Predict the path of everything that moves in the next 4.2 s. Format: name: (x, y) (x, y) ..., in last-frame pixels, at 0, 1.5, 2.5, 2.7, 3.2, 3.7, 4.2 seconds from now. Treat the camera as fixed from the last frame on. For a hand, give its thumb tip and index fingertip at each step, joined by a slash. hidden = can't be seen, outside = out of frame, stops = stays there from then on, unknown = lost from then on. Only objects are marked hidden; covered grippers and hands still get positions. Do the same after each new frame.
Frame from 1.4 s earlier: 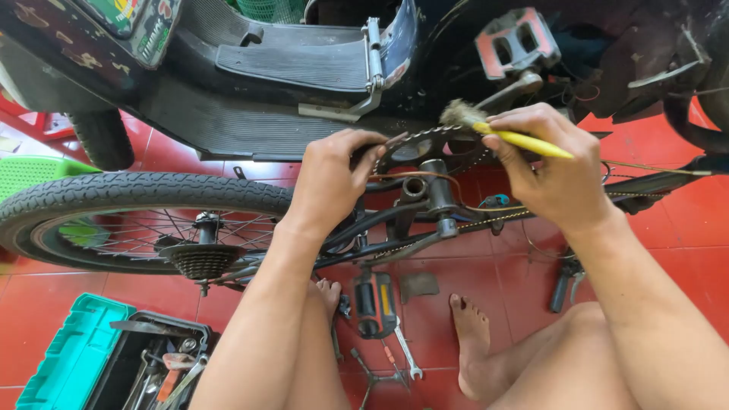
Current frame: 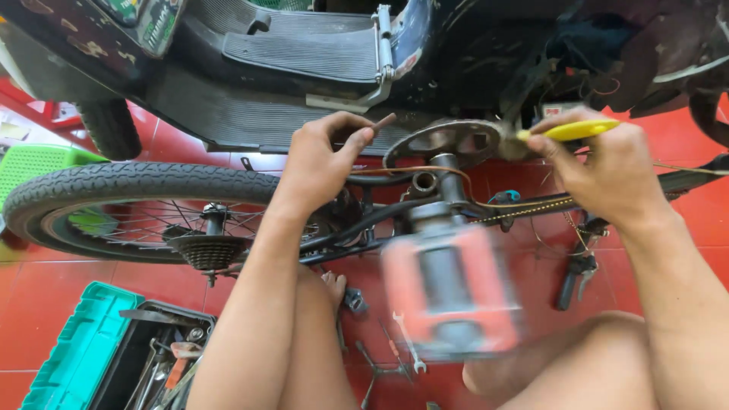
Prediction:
yellow-handled brush: (552, 134) (591, 111) (569, 116) (543, 110) (508, 146) (477, 183) (428, 182)
thin metal file: (378, 124) (393, 139) (372, 122) (395, 134) (376, 126) (439, 126) (420, 114)
bicycle crankset with chainring and pedals: (444, 148) (423, 154) (424, 150) (424, 150) (424, 150) (424, 150) (443, 144)
left hand: (367, 136)/(371, 130) (385, 150)/(390, 136) (368, 144)/(364, 135) (402, 160)/(396, 153) (371, 140)/(369, 131) (397, 124)/(390, 110) (406, 148)/(410, 134)
right hand: (538, 145)/(540, 129) (571, 113)/(585, 100) (540, 100)/(538, 95) (511, 100)/(510, 98) (467, 105)/(465, 87) (465, 148)/(464, 130) (444, 170)/(432, 113)

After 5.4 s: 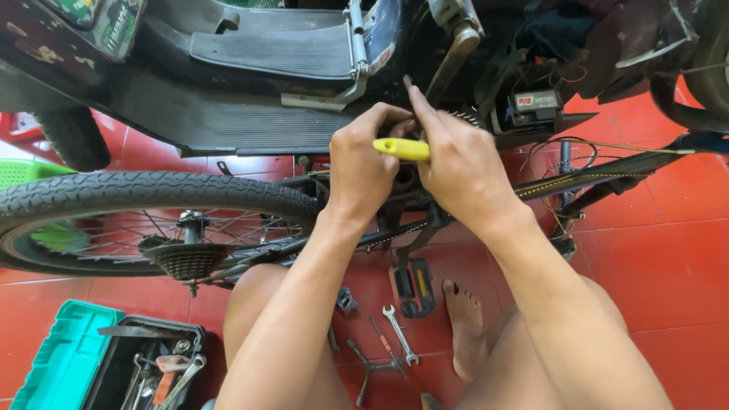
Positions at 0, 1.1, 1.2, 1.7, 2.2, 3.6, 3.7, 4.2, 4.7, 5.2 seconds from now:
yellow-handled brush: (419, 150) (442, 173) (430, 149) (516, 170) (442, 166) (425, 166) (421, 159) (419, 165) (444, 170) (425, 156)
thin metal file: (409, 87) (425, 109) (417, 89) (474, 131) (427, 133) hidden hidden hidden hidden hidden
bicycle crankset with chainring and pedals: (444, 132) (433, 139) (433, 137) (434, 139) (412, 141) (423, 137) (428, 136) (421, 135) stops
right hand: (424, 150)/(414, 83) (449, 176)/(428, 110) (436, 153)/(422, 88) (494, 162)/(476, 119) (437, 162)/(426, 115) (436, 147)/(417, 105) (435, 144)/(417, 103) (440, 155)/(419, 114) (444, 149)/(426, 113) (435, 145)/(415, 104)

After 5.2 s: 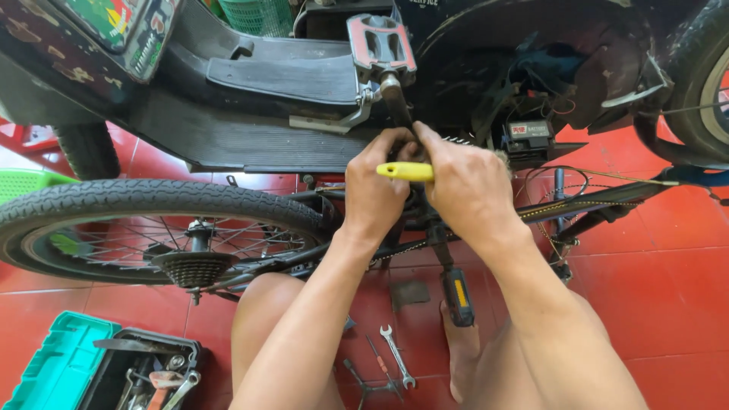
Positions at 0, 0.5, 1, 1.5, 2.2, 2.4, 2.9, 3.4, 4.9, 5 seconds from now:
yellow-handled brush: (424, 172) (467, 179) (437, 173) (458, 183) (448, 178) (447, 172) (468, 180) (460, 175) (452, 203) (466, 200)
bicycle crankset with chainring and pedals: (419, 156) (427, 155) (426, 156) (428, 157) (433, 157) (436, 154) (438, 160) (437, 157) (428, 157) (425, 159)
left hand: (412, 146)/(415, 139) (411, 148)/(411, 137) (419, 143)/(419, 138) (418, 143)/(420, 134) (428, 142)/(429, 134) (432, 145)/(434, 133) (436, 141)/(437, 133) (433, 144)/(434, 135) (412, 144)/(413, 138) (414, 143)/(413, 135)
right hand: (433, 163)/(416, 124) (461, 182)/(444, 147) (439, 161)/(423, 125) (450, 172)/(429, 142) (448, 161)/(434, 123) (447, 157)/(434, 120) (462, 162)/(448, 126) (455, 161)/(442, 126) (454, 186)/(431, 146) (459, 180)/(441, 138)

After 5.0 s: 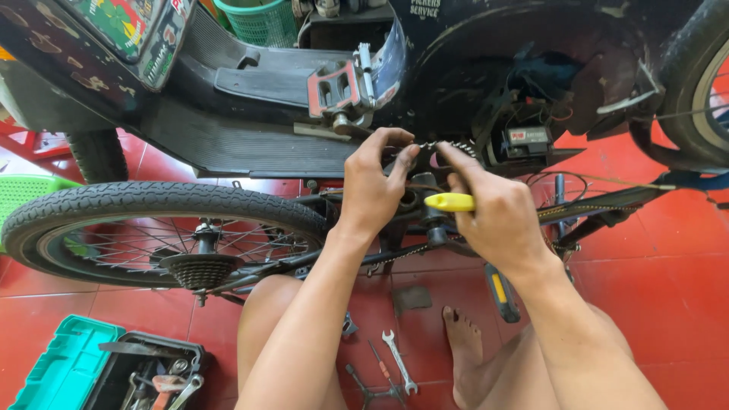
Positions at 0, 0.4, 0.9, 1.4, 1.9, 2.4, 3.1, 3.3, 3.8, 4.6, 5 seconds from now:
yellow-handled brush: (462, 203) (440, 177) (436, 183) (456, 180) (439, 173) (482, 204) (428, 173) (446, 212) (483, 213) (513, 203) (519, 206)
thin metal file: hidden hidden hidden hidden hidden hidden hidden hidden (436, 181) (443, 203) (443, 201)
left hand: (413, 147)/(413, 140) (419, 150)/(419, 141) (418, 146)/(419, 139) (422, 145)/(425, 142) (420, 144)/(423, 142) (412, 146)/(417, 144) (415, 149)/(417, 144) (418, 149)/(420, 144) (440, 186)/(439, 174) (437, 195)/(437, 191) (432, 193)/(432, 187)
right hand: (456, 183)/(438, 142) (434, 160)/(422, 128) (436, 162)/(422, 129) (438, 158)/(427, 129) (438, 158)/(426, 123) (475, 189)/(458, 158) (433, 157)/(420, 119) (449, 206)/(429, 176) (440, 204)/(444, 194) (452, 195)/(448, 200) (469, 183)/(455, 193)

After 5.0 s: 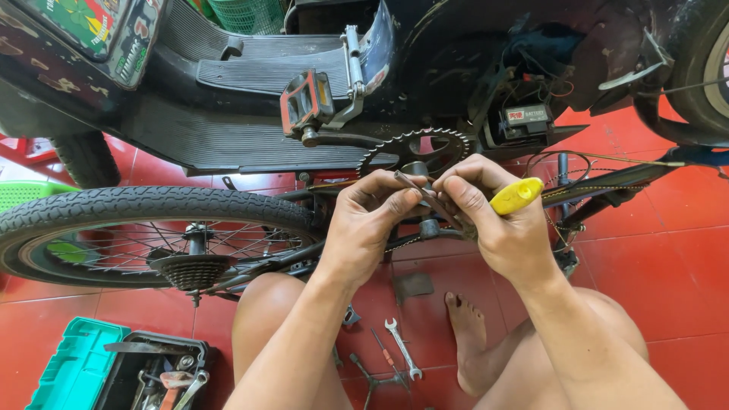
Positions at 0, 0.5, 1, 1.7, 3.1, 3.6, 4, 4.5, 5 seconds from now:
yellow-handled brush: (508, 202) (494, 213) (497, 210) (559, 169) (492, 159) (447, 160) (474, 147) (474, 147) (471, 154)
thin metal file: (427, 198) (422, 202) (412, 193) (349, 165) (373, 149) (377, 151) (363, 138) (361, 145) (359, 150)
left hand: (415, 190)/(416, 184) (418, 189)/(418, 184) (394, 178)/(402, 172) (323, 156)/(329, 147) (377, 155)/(372, 159) (378, 168)/(378, 170) (366, 146)/(361, 152) (394, 188)/(389, 187) (356, 159)/(355, 158)
right hand: (454, 178)/(440, 189) (436, 195)/(432, 198) (454, 189)/(445, 203) (524, 161)/(520, 178) (470, 141)/(464, 128) (436, 143)/(427, 129) (460, 152)/(454, 144) (459, 153)/(457, 144) (456, 168)/(457, 162)

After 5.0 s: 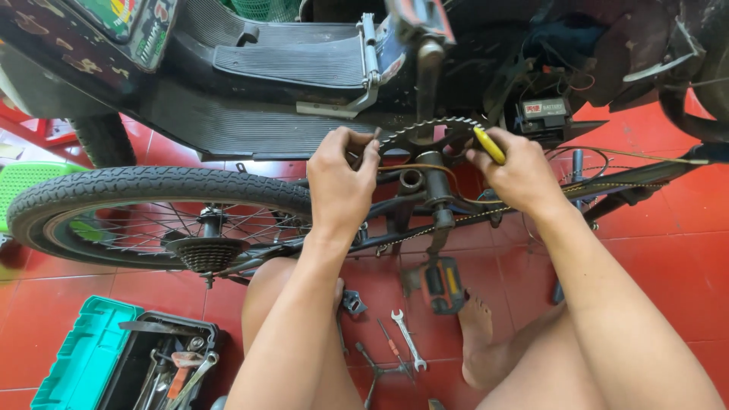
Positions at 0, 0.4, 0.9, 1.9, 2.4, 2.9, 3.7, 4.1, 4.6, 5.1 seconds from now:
yellow-handled brush: (487, 143) (533, 133) (540, 153) (461, 139) (482, 120) (483, 125) (524, 121) (532, 120) (541, 121) (511, 128)
thin metal file: (376, 137) (373, 137) (376, 140) (377, 145) (377, 169) (376, 148) (390, 134) (384, 143) (375, 118) (381, 141)
left hand: (373, 145)/(372, 144) (374, 150)/(369, 148) (376, 153)/(373, 151) (375, 155)/(375, 153) (373, 180)/(369, 176) (374, 159)/(370, 159) (390, 145)/(388, 139) (382, 154)/(379, 152) (374, 128)/(374, 124) (382, 154)/(376, 150)
right hand: (473, 157)/(473, 151) (515, 139)/(515, 138) (503, 134)/(512, 132) (434, 134)/(435, 125) (453, 125)/(460, 112) (452, 130)/(460, 114) (489, 126)/(495, 116) (494, 125)/(501, 115) (504, 128)/(509, 121) (477, 123)/(489, 108)

